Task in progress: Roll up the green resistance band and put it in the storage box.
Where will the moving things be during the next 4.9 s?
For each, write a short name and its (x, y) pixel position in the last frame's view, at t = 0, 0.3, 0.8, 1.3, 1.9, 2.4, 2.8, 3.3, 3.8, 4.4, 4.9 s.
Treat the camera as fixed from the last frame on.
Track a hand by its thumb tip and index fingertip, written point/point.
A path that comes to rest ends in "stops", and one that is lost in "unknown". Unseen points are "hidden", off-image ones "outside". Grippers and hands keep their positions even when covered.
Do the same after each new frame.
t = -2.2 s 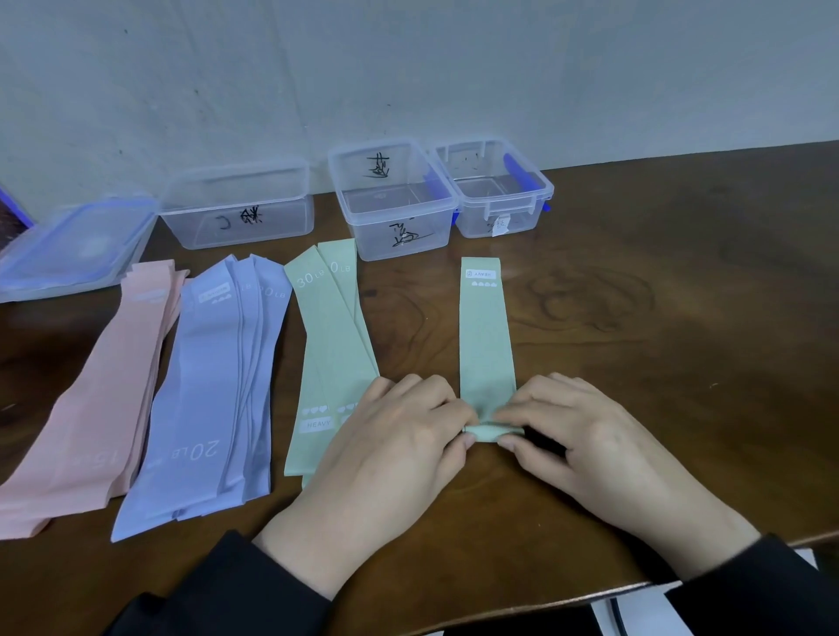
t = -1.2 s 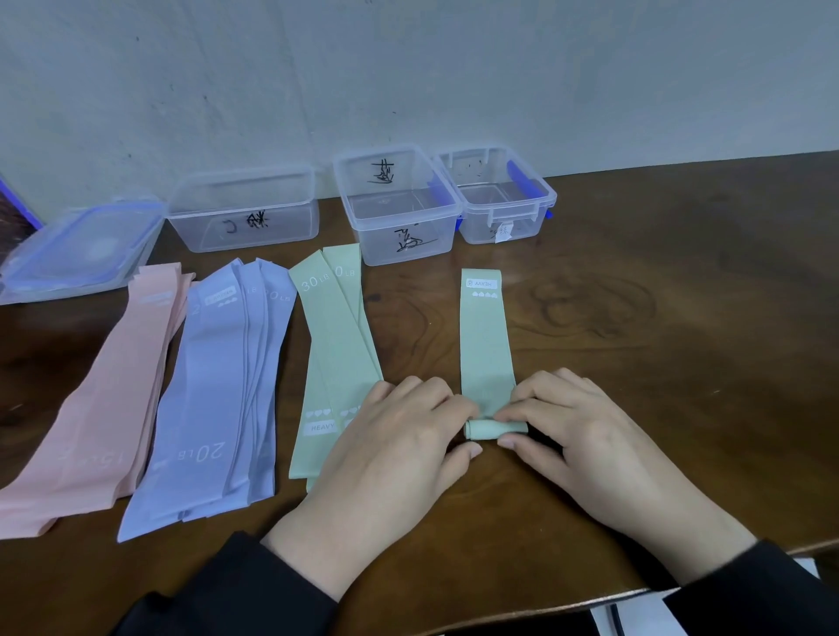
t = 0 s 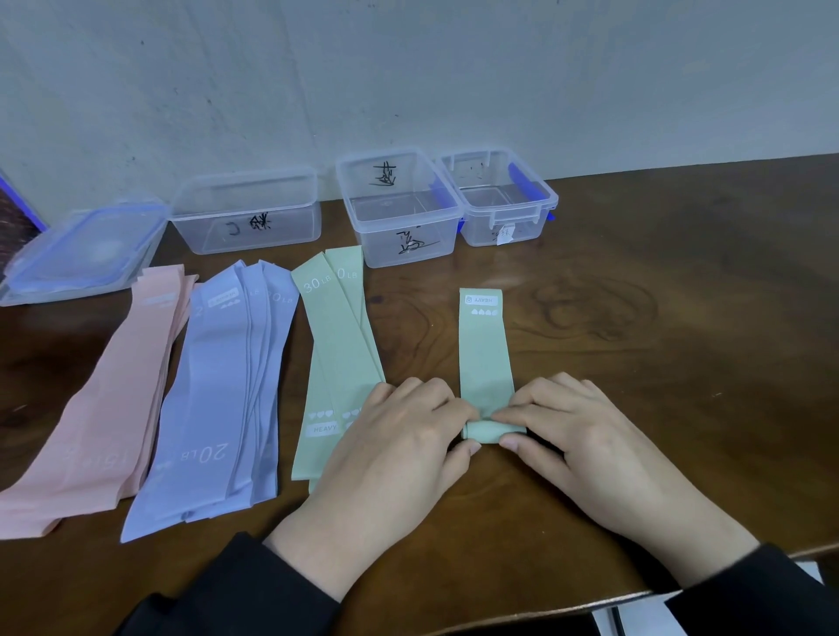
green resistance band: (488, 380) (487, 383) (485, 389) (484, 392) (483, 398) (484, 403) (486, 410) (485, 417) (487, 423) (486, 414) (487, 403)
left hand: (477, 435)/(473, 419) (480, 437)/(476, 410) (480, 436)/(475, 413) (473, 431)/(472, 413) (474, 429)/(472, 410) (480, 428)/(476, 404) (478, 431)/(475, 403) (481, 440)/(474, 405) (479, 434)/(473, 400) (474, 427)/(479, 396) (483, 403)/(484, 364)
right hand: (505, 437)/(488, 421) (505, 444)/(495, 421) (503, 439)/(493, 419) (504, 439)/(489, 411) (503, 444)/(493, 419) (502, 439)/(493, 417) (502, 443)/(493, 419) (503, 443)/(488, 415) (500, 450)/(493, 413) (502, 433)/(492, 405) (492, 411)/(482, 378)

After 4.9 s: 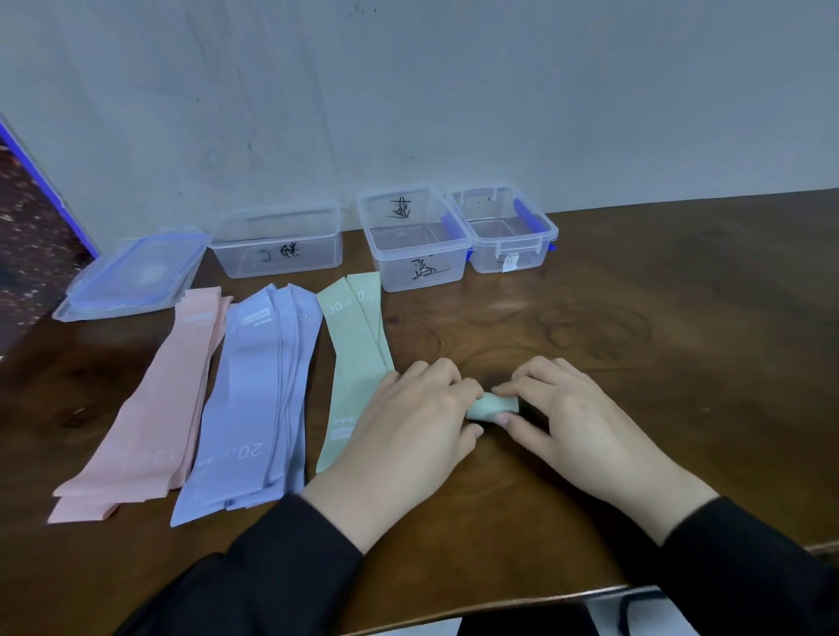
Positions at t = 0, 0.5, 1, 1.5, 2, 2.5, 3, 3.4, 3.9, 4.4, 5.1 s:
green resistance band: (492, 408) (485, 383) (469, 327) (487, 207) (477, 223) (461, 229) (467, 254) (465, 261) stops
green resistance band: (361, 361) (361, 361) (361, 361) (361, 361) (361, 361) (361, 361) (361, 361) (361, 361) (361, 361) (371, 376) (373, 375)
left hand: (488, 411)/(490, 377) (481, 392)/(479, 363) (457, 315)/(473, 293) (400, 234)/(403, 227) (410, 239)/(398, 256) (393, 238)/(370, 259) (392, 241)/(379, 258) (391, 240)/(377, 259) (337, 195)/(346, 206) (355, 346)/(343, 327) (361, 355)/(348, 339)
right hand: (496, 418)/(488, 390) (487, 389)/(479, 372) (472, 330)/(458, 318) (487, 212)/(489, 203) (480, 225)/(491, 227) (462, 231)/(469, 233) (466, 241)/(480, 241) (466, 248)/(483, 245) (450, 178)/(461, 200) (352, 373)/(361, 361) (411, 423)/(399, 429)

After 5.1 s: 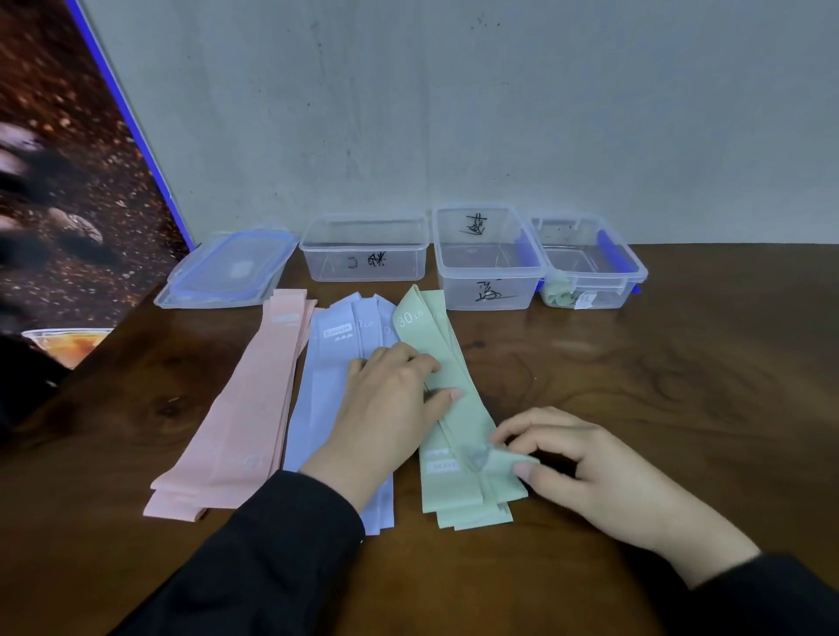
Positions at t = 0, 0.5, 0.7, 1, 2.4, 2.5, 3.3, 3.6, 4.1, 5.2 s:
green resistance band: (455, 400) (524, 364) (552, 323) (592, 231) (559, 398) stops
left hand: (457, 382)/(439, 361) (530, 334)/(531, 344) (566, 291)/(572, 303) (552, 230)/(608, 216) (588, 502)/(573, 507) (587, 498)/(573, 505) (586, 499)/(576, 498) (588, 487)/(570, 498) (578, 479)/(573, 487) (580, 466)/(569, 474)
right hand: (514, 467)/(502, 473) (616, 263)/(596, 280) (649, 197)/(629, 217) (707, 221)/(695, 228) (599, 517)/(595, 510) (598, 516)/(596, 512) (601, 515)/(590, 502) (603, 505)/(591, 503) (601, 487)/(591, 490) (601, 491)/(590, 478)

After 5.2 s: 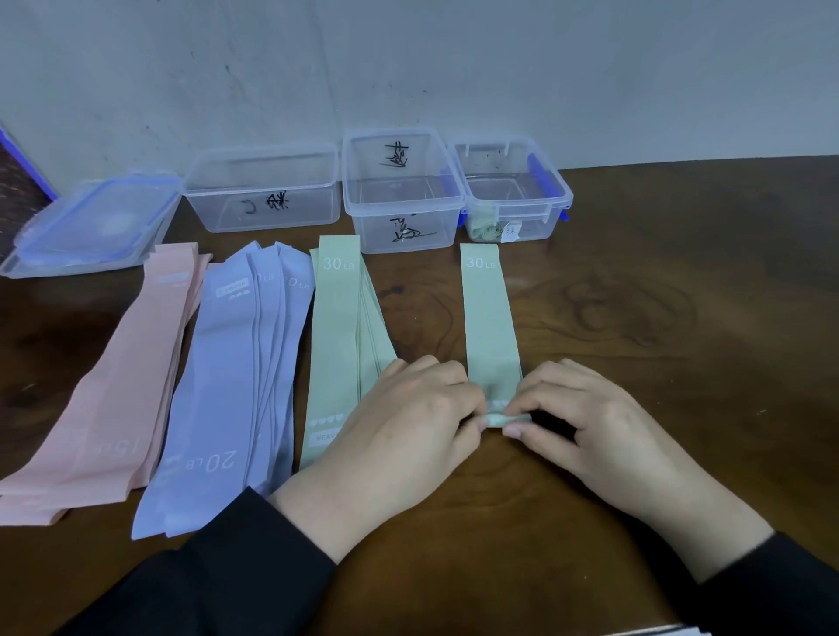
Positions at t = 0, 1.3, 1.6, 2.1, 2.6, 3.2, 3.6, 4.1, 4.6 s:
green resistance band: (492, 341) (492, 347) (492, 353) (495, 357) (494, 361) (494, 367) (493, 371) (491, 379) (490, 383)
left hand: (489, 409)/(482, 418) (486, 408)/(484, 405) (490, 418)/(487, 402) (488, 407)/(488, 397) (489, 407)/(488, 391) (492, 412)/(492, 381) (490, 408)/(488, 382) stops
right hand: (511, 432)/(503, 419) (508, 431)/(497, 407) (510, 421)/(492, 400) (509, 426)/(498, 401) (509, 430)/(498, 398) (511, 420)/(497, 396) (511, 420)/(497, 394) (511, 421)/(496, 396) (509, 424)/(497, 387)

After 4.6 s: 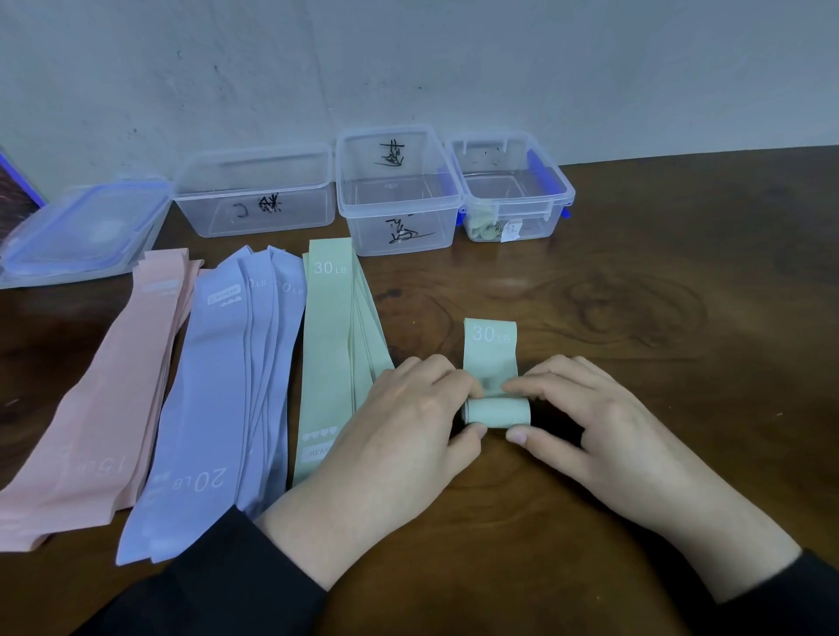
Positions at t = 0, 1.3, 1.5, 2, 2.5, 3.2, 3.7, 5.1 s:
green resistance band: (493, 391) (497, 403) (498, 406) (498, 404) (497, 392) (498, 372) (501, 311) (490, 177)
left hand: (489, 414)/(488, 392) (495, 416)/(491, 379) (493, 415)/(491, 381) (490, 409)/(489, 381) (483, 399)/(490, 363) (491, 387)/(480, 356) (497, 298)/(501, 244) (483, 248)/(467, 186)
right hand: (514, 435)/(499, 395) (513, 432)/(499, 397) (513, 435)/(500, 392) (517, 424)/(502, 392) (520, 407)/(505, 376) (502, 395)/(495, 355) (510, 320)/(496, 294) (496, 171)/(513, 172)

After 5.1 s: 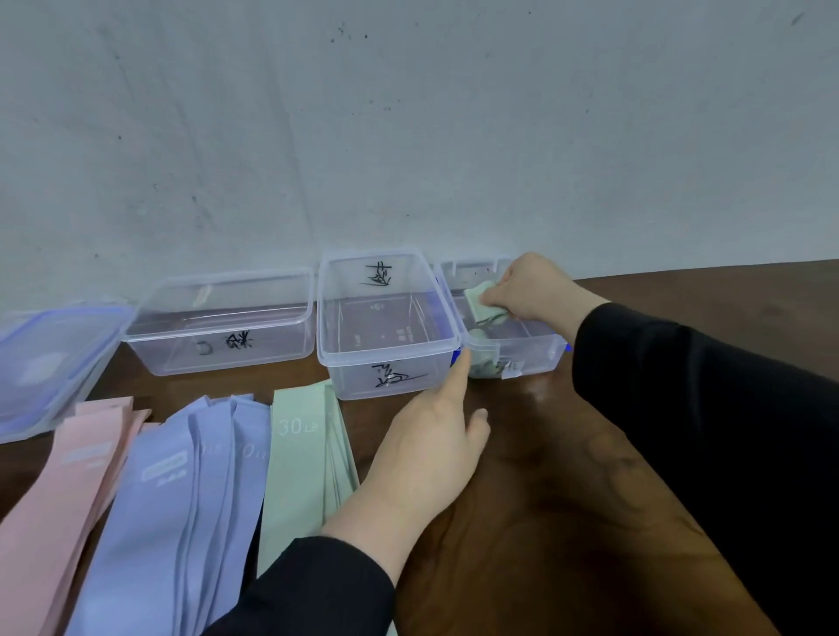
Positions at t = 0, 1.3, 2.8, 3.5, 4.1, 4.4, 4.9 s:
green resistance band: (484, 303) (477, 330) (469, 338) stops
green resistance band: (294, 511) (294, 511) (333, 550) (384, 482) (405, 493) (423, 498) (458, 527)
left hand: (486, 402)/(465, 330) (494, 408)/(466, 334) (283, 489)/(292, 442) (236, 428)/(268, 436) (364, 428)/(350, 369) (396, 358)/(402, 221) (372, 369)/(386, 301)
right hand: (490, 299)/(509, 301) (462, 306)/(483, 320) (307, 531)/(313, 474) (366, 470)/(354, 457) (399, 552)/(390, 500) (430, 622)/(412, 532) (473, 603)/(474, 497)

